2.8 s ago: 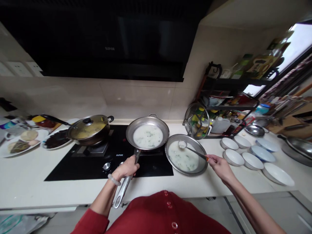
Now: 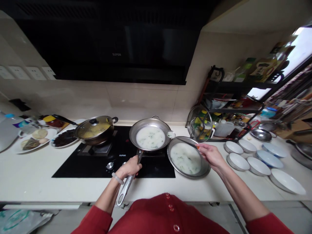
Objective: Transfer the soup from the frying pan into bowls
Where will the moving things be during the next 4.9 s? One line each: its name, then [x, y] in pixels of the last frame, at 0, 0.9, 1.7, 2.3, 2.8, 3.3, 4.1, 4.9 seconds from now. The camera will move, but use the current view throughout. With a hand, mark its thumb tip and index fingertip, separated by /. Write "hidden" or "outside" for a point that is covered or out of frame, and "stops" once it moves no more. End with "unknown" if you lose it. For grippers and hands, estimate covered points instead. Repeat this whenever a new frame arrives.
steel ladle with orange handle: [183, 140] [186, 142] [162, 141] [166, 141] [167, 141] [167, 141] [195, 156] [165, 138]
right hand: [198, 148]/[195, 146] [198, 152]/[195, 148] [171, 142]/[169, 143] [176, 144]/[173, 145] unknown

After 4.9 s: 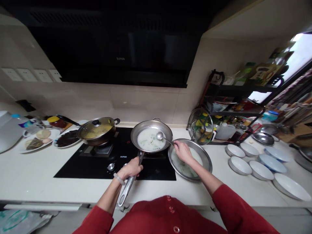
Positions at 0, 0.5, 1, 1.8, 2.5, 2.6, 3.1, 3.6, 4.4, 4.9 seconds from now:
steel ladle with orange handle: [166, 140] [163, 141] [165, 141] [168, 142] [196, 158] [196, 160] [177, 141] [166, 141] [169, 143] [169, 143]

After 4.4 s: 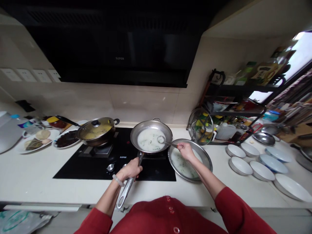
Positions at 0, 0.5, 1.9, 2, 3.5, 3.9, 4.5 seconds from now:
steel ladle with orange handle: [169, 144] [168, 143] [196, 161] [196, 162] hidden [167, 145] [167, 144]
right hand: [178, 146]/[176, 147] [178, 146]/[176, 147] [207, 172]/[203, 168] [209, 179]/[202, 172] unknown

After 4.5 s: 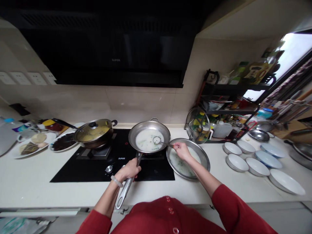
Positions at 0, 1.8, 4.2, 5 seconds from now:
steel ladle with orange handle: [165, 144] [184, 145] [164, 145] [192, 154]
right hand: [174, 146]/[172, 147] [197, 152]/[194, 150] [174, 147]/[172, 148] [205, 160]/[201, 159]

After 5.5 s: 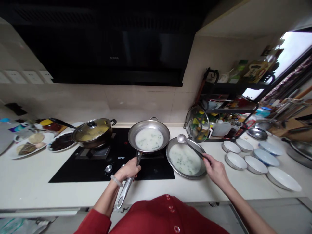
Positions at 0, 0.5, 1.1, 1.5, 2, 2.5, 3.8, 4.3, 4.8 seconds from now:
steel ladle with orange handle: [192, 147] [166, 143] [163, 145] [164, 145] [164, 144] [182, 143] [164, 141] stops
right hand: [204, 159]/[201, 155] [172, 146]/[170, 146] [173, 146]/[171, 147] [174, 146]/[172, 147] [175, 147]/[173, 147] [194, 149]/[191, 147] [171, 144]/[168, 144] unknown

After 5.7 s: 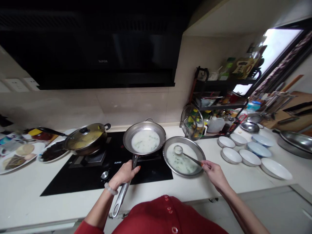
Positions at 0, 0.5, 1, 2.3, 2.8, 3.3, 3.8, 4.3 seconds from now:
steel ladle with orange handle: [189, 157] [180, 148] [170, 137] [145, 146] [149, 143] [154, 140] [173, 152] [175, 153]
left hand: [139, 166]/[136, 167] [159, 162]/[158, 159] [173, 146]/[176, 146] [139, 149]/[138, 150] unknown

